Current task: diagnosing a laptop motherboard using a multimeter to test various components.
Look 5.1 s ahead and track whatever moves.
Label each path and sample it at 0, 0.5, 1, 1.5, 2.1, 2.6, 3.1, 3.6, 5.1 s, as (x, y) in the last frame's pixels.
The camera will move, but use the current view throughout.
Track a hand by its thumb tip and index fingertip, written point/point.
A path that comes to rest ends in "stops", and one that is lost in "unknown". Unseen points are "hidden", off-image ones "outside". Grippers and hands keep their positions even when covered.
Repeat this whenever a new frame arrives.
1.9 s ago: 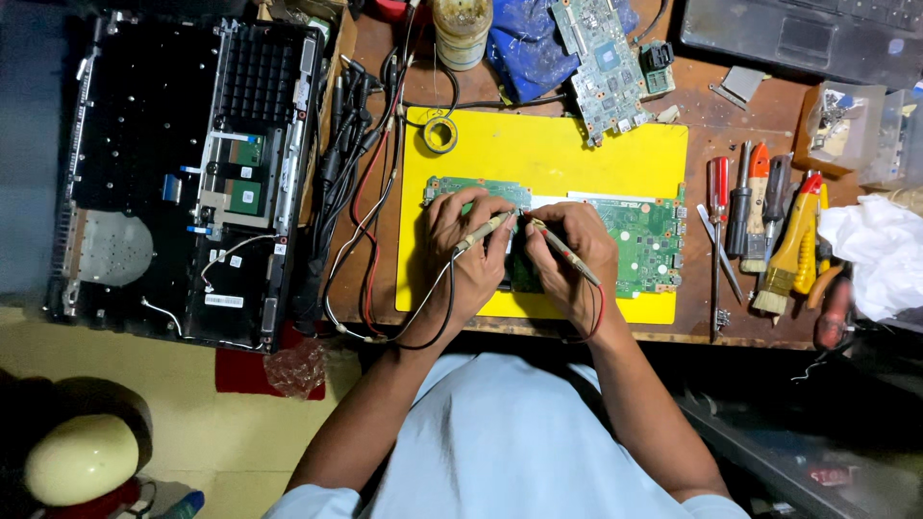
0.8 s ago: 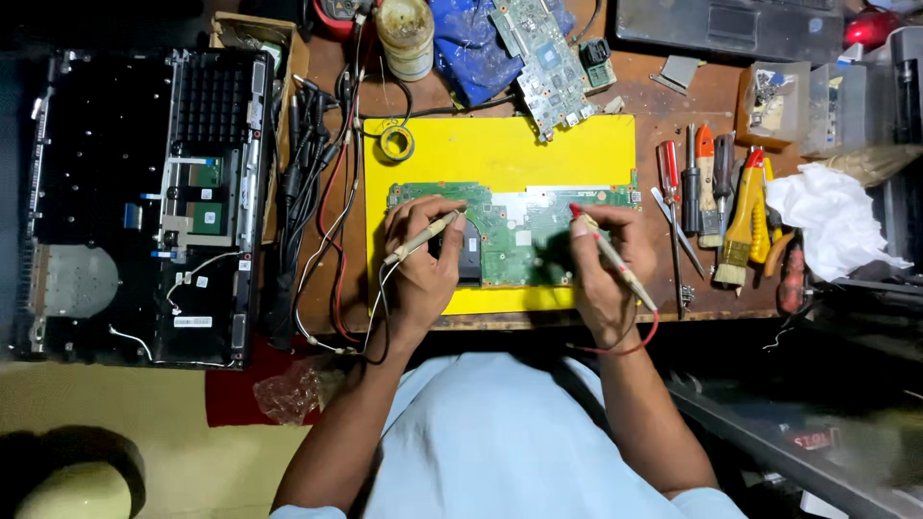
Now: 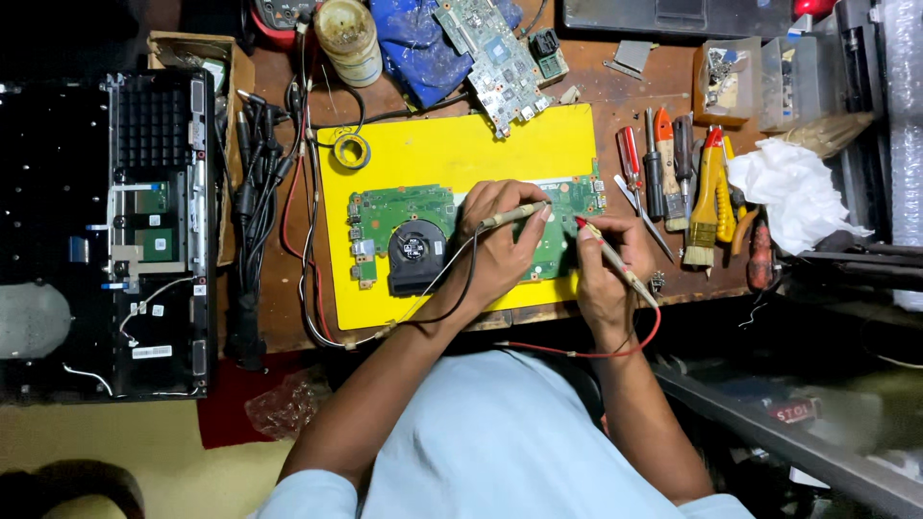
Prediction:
multimeter probe with red lead: (614, 259) (599, 254) (601, 253) (604, 250) (603, 250) (603, 251) (602, 251) (605, 254) (601, 245)
right hand: (586, 230)/(593, 225) (571, 227)/(575, 224) (570, 227)/(574, 222) (578, 229)/(583, 222) (574, 226)/(579, 220) (576, 226)/(582, 221) (576, 226)/(582, 220) (578, 230)/(583, 227) (578, 219)/(584, 213)

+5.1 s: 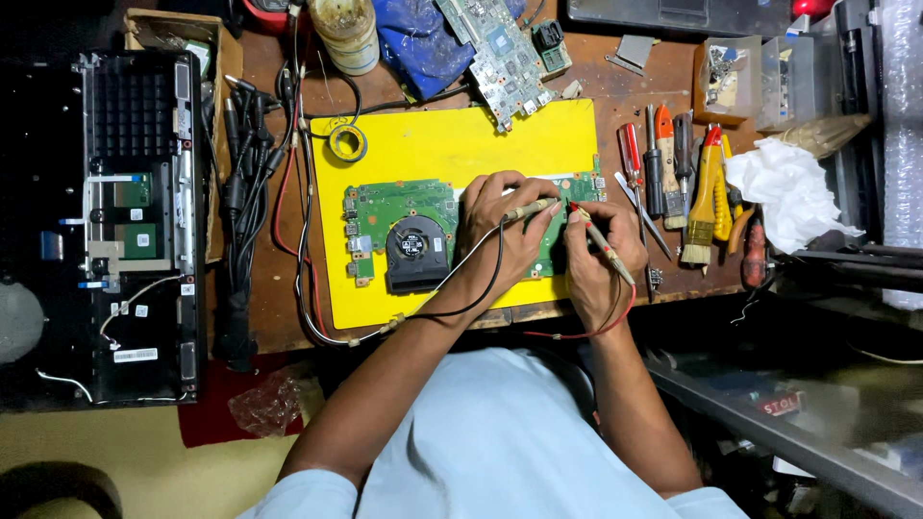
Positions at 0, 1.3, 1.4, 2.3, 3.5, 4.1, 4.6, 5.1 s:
multimeter probe with black lead: (531, 209) (536, 204) (536, 204) (533, 202) (537, 205) (536, 206) (538, 207) (388, 224)
multimeter probe with red lead: (603, 242) (602, 242) (602, 242) (604, 240) (605, 242) (608, 243) (607, 244) (675, 265)
left hand: (554, 206)/(555, 197) (556, 200)/(557, 193) (557, 201)/(558, 193) (557, 196)/(555, 190) (557, 198)/(558, 193) (559, 203)/(559, 195) (561, 201)/(562, 195) (430, 197)/(434, 182)
right hand: (580, 216)/(586, 209) (579, 215)/(585, 210) (578, 215)/(584, 210) (578, 210)/(586, 202) (580, 209)/(587, 203) (584, 213)/(590, 207) (583, 214)/(589, 210) (680, 217)/(672, 195)

